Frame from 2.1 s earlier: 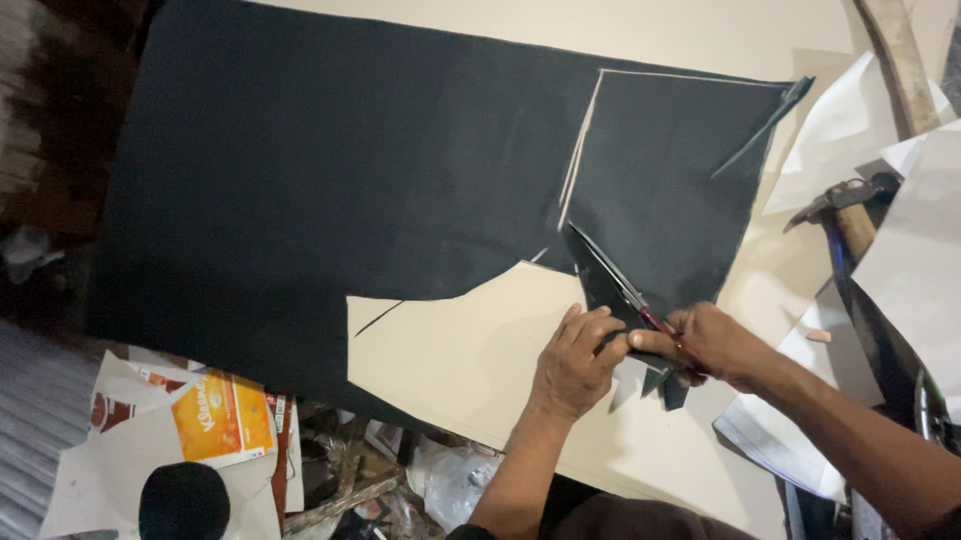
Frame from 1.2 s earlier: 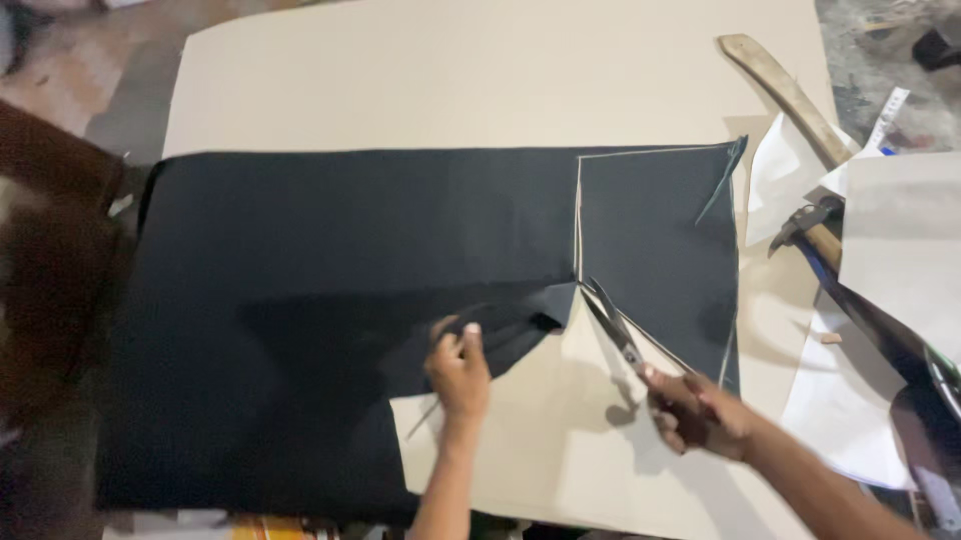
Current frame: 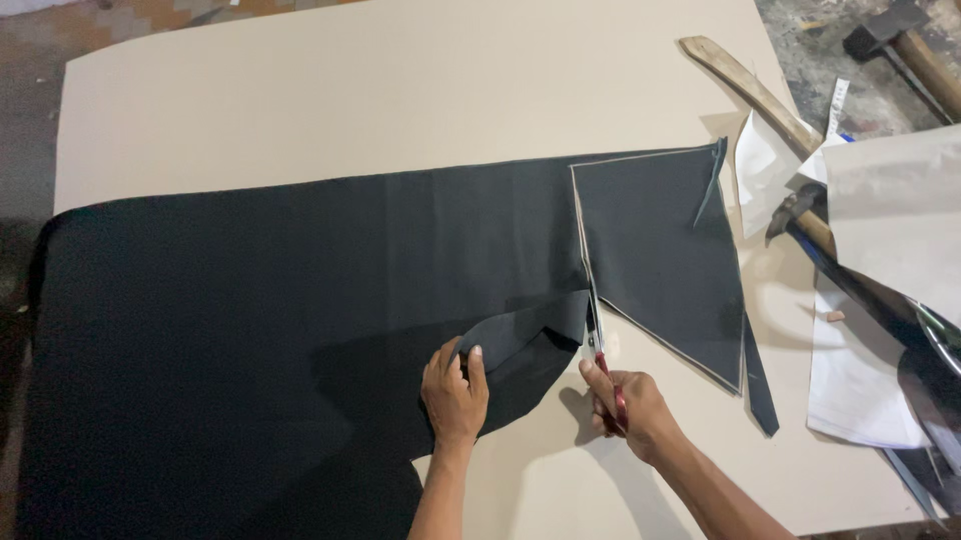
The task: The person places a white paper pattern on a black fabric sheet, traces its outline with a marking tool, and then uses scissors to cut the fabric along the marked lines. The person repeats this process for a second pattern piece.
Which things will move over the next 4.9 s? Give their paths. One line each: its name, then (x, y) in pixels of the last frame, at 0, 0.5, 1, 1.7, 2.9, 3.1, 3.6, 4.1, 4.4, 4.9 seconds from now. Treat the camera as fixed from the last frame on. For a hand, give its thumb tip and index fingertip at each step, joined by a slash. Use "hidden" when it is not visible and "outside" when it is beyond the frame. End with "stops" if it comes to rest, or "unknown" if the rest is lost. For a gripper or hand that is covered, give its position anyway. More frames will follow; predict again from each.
red-handled scissors: (596, 348) (593, 311) (587, 281) (589, 256) (786, 410) (786, 410) (753, 437) (830, 475) (804, 458) (786, 434)
large black fabric sheet: (300, 353) (298, 354) (293, 354) (294, 350) (329, 362) stops
small black fabric piece: (662, 252) (662, 252) (662, 252) (662, 252) (655, 252) (646, 247) (649, 403) (639, 413) (620, 419) (614, 414)
left hand: (476, 346)/(465, 341) (474, 348)/(465, 342) (470, 348)/(464, 346) (473, 347)/(468, 351) (728, 345)/(697, 304) (705, 304)/(695, 292) (644, 501)/(640, 492) (672, 523)/(642, 479) (742, 437)/(725, 405) (739, 424)/(734, 410)
right hand: (583, 356)/(594, 402) (575, 327)/(598, 369) (571, 289)/(588, 328) (568, 252)/(583, 291) (772, 440)/(794, 463) (802, 439)/(824, 457) (828, 490)/(842, 494) (888, 499)/(912, 529) (868, 488)/(897, 531) (819, 475)/(830, 490)

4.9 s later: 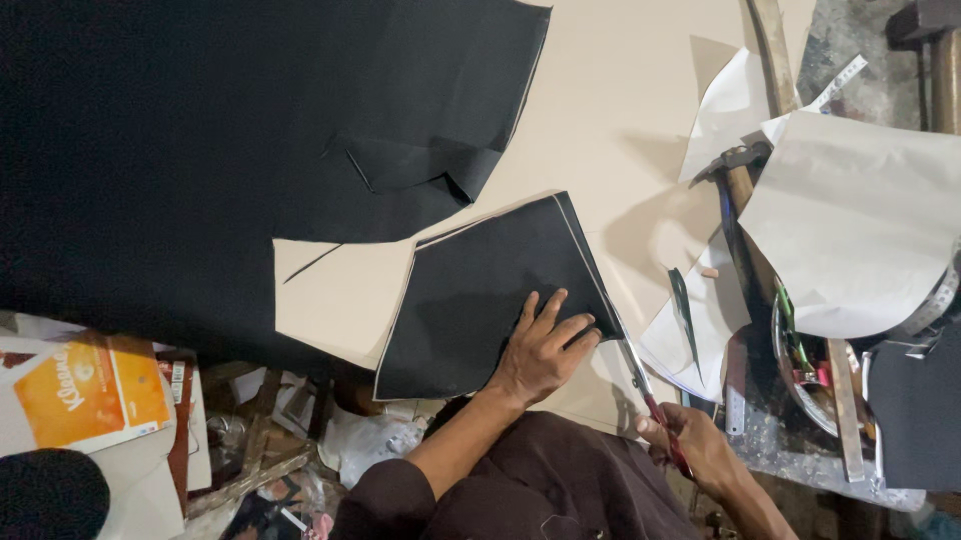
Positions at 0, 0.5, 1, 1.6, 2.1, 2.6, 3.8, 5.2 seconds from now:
red-handled scissors: (647, 393) (644, 395) (633, 362) (636, 349) (613, 320) (618, 324) (651, 327) (686, 359)
small black fabric piece: (488, 297) (486, 294) (494, 300) (486, 313) (484, 310) (488, 306) (460, 313) (432, 283)
white paper pattern: (856, 222) (856, 222) (856, 222) (856, 222) (856, 222) (856, 222) (856, 222) (555, 271)
left hand: (590, 346)/(593, 334) (584, 345)/(591, 333) (592, 357)/(600, 342) (568, 273)/(560, 219) (566, 264)/(547, 209) (567, 264)/(544, 205) (541, 316)/(529, 295) (433, 303)/(421, 292)
right hand: (640, 420)/(647, 439) (630, 423)/(652, 448) (623, 387)/(641, 412) (624, 379)/(640, 399) (594, 340)/(610, 364) (596, 341)/(618, 367) (642, 374)/(650, 372) (561, 272)/(591, 237)

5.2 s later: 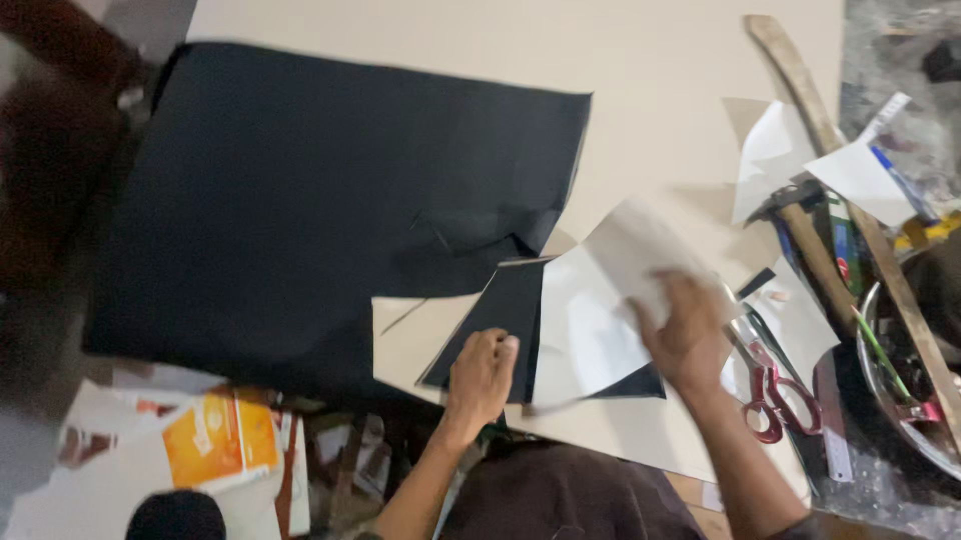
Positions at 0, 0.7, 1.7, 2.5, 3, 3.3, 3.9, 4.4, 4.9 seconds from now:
small black fabric piece: (514, 322) (573, 259) (573, 259) (573, 259) (573, 259) (573, 259) (559, 262) (568, 277) (614, 358)
white paper pattern: (619, 307) (603, 308) (568, 327) (590, 327) (585, 328) (577, 332) (567, 330) (568, 345) (539, 387)
left hand: (515, 341)/(501, 334) (510, 341)/(498, 327) (476, 357)/(463, 346) (484, 345)/(462, 338) (479, 353)/(466, 337) (508, 358)/(526, 324) (545, 356)/(546, 306) (589, 350)/(563, 318) (666, 451)/(607, 376)
right hand: (627, 302)/(651, 269) (675, 298)/(696, 286) (651, 340)/(678, 312) (664, 345)/(693, 323) (660, 345)/(691, 322) (650, 348)/(660, 327) (641, 338)/(660, 333) (637, 359)/(648, 367) (610, 474)/(608, 458)

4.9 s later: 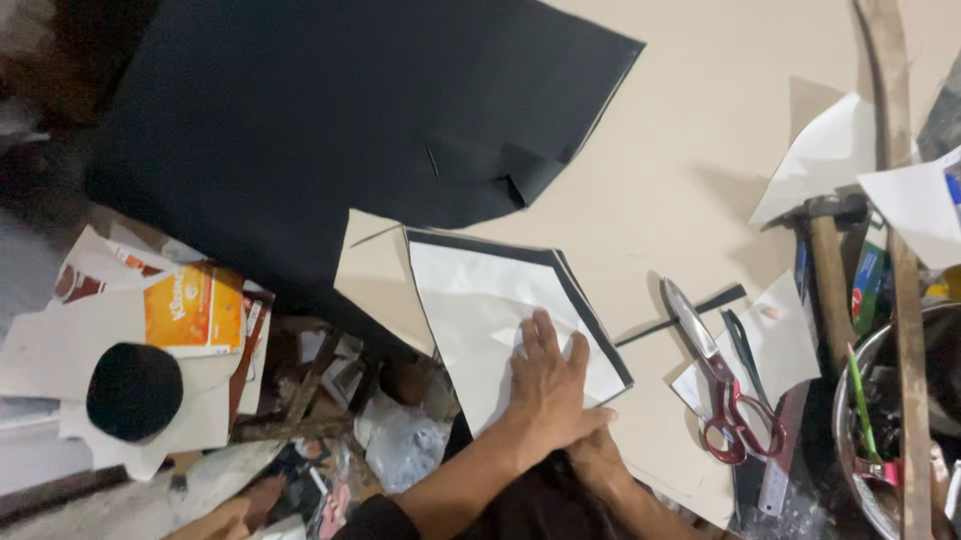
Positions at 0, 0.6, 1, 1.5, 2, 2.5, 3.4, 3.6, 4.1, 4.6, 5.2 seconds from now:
red-handled scissors: (715, 369) (717, 351) (743, 354) (749, 412) (666, 428) (677, 428) (660, 404) (656, 393) (652, 382) (641, 362) (716, 285)
small black fabric piece: (589, 315) (599, 314) (587, 321) (588, 317) (587, 317) (595, 313) (596, 309) (596, 309) (596, 306) (594, 300) (524, 276)
white paper pattern: (508, 327) (515, 323) (507, 320) (505, 316) (506, 321) (514, 316) (516, 313) (519, 310) (522, 314) (525, 313) (464, 324)
left hand: (610, 417)/(576, 331) (598, 403)/(589, 328) (563, 388)/(581, 335) (568, 394)/(592, 338) (570, 386)/(590, 336) (572, 387)/(599, 333) (586, 381)/(590, 331) (593, 385)/(592, 333) (597, 383)/(595, 330) (607, 401)/(597, 337) (569, 372)/(545, 314)
right hand: (552, 427)/(556, 412) (715, 396)/(725, 374) (740, 418)/(770, 401) (739, 441)/(742, 472) (672, 465)/(681, 469) (681, 469)/(689, 476) (652, 437)/(669, 454) (643, 417)/(653, 425) (630, 394)/(638, 413) (610, 355)/(620, 380) (617, 390)/(632, 333)

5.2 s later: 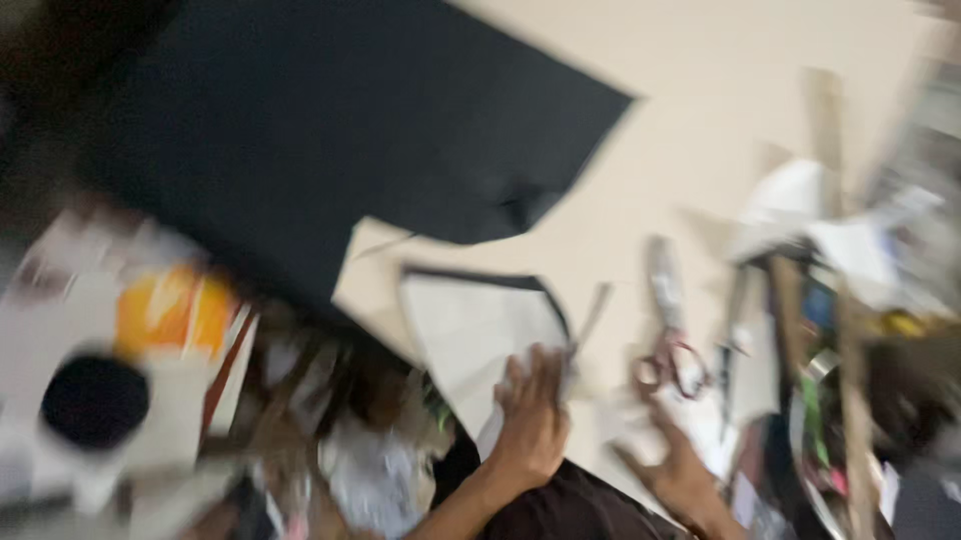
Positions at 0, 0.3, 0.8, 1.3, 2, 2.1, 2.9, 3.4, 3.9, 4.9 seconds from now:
small black fabric piece: (556, 312) (610, 374) (664, 388) (676, 389) (662, 391) (662, 389) (664, 387) (669, 382) (668, 385) (632, 410)
white paper pattern: (483, 345) (534, 349) (594, 360) (602, 346) (590, 353) (588, 354) (585, 355) (595, 354) (592, 352) (561, 355)
left hand: (576, 414)/(564, 353) (569, 443)/(596, 398) (574, 465)/(593, 425) (500, 421)/(513, 429) (509, 436)/(515, 442) (509, 437)/(515, 442) (514, 433)/(522, 442) (520, 438)/(526, 442) (521, 439)/(527, 443) (490, 397)/(497, 379)
right hand: (620, 443)/(642, 390) (618, 390)/(609, 375) (655, 415)/(681, 393) (554, 404)/(565, 350) (548, 408)/(556, 352) (548, 409)/(556, 353) (550, 415)/(553, 361) (553, 413)/(556, 357) (550, 413)/(553, 356) (519, 420)/(527, 369)

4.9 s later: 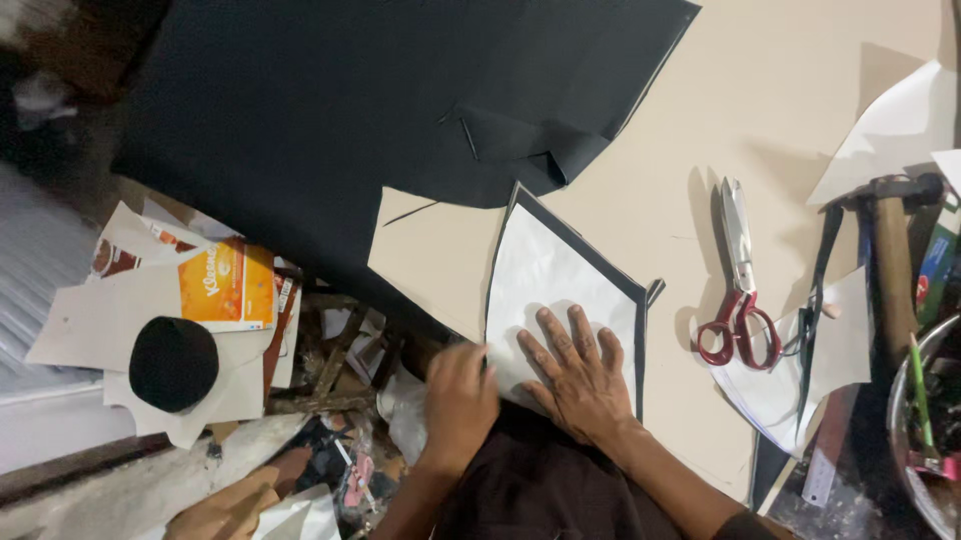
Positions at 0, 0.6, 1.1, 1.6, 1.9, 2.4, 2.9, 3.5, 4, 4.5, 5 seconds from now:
red-handled scissors: (740, 285) (740, 285) (732, 265) (732, 259) (755, 311) (698, 317) (684, 313) (653, 287) (623, 267) (633, 267) (614, 245)
small black fabric piece: (641, 353) (630, 343) (638, 333) (634, 331) (617, 292) (589, 248) (586, 245) (587, 244) (586, 242) (586, 233) (585, 225)
white paper pattern: (559, 312) (551, 325) (551, 319) (548, 312) (526, 303) (529, 299) (529, 298) (531, 295) (532, 297) (538, 291) (544, 292)
left hand: (494, 369)/(498, 350) (586, 317)/(576, 274) (610, 319)/(581, 264) (618, 321)/(588, 264) (625, 320)/(604, 294) (613, 311)/(608, 303) (613, 309)/(609, 302) (617, 307)/(607, 301) (617, 308)/(612, 303) (620, 315)/(612, 315) (625, 321)/(620, 314)
right hand: (529, 386)/(527, 333) (662, 302)/(650, 295) (720, 327)/(743, 324) (719, 313)/(743, 324) (763, 352)/(760, 355) (713, 351)/(745, 363) (695, 343)/(726, 358) (654, 316)/(684, 325) (619, 289)/(653, 297) (634, 284)/(659, 302) (616, 266)/(640, 286)

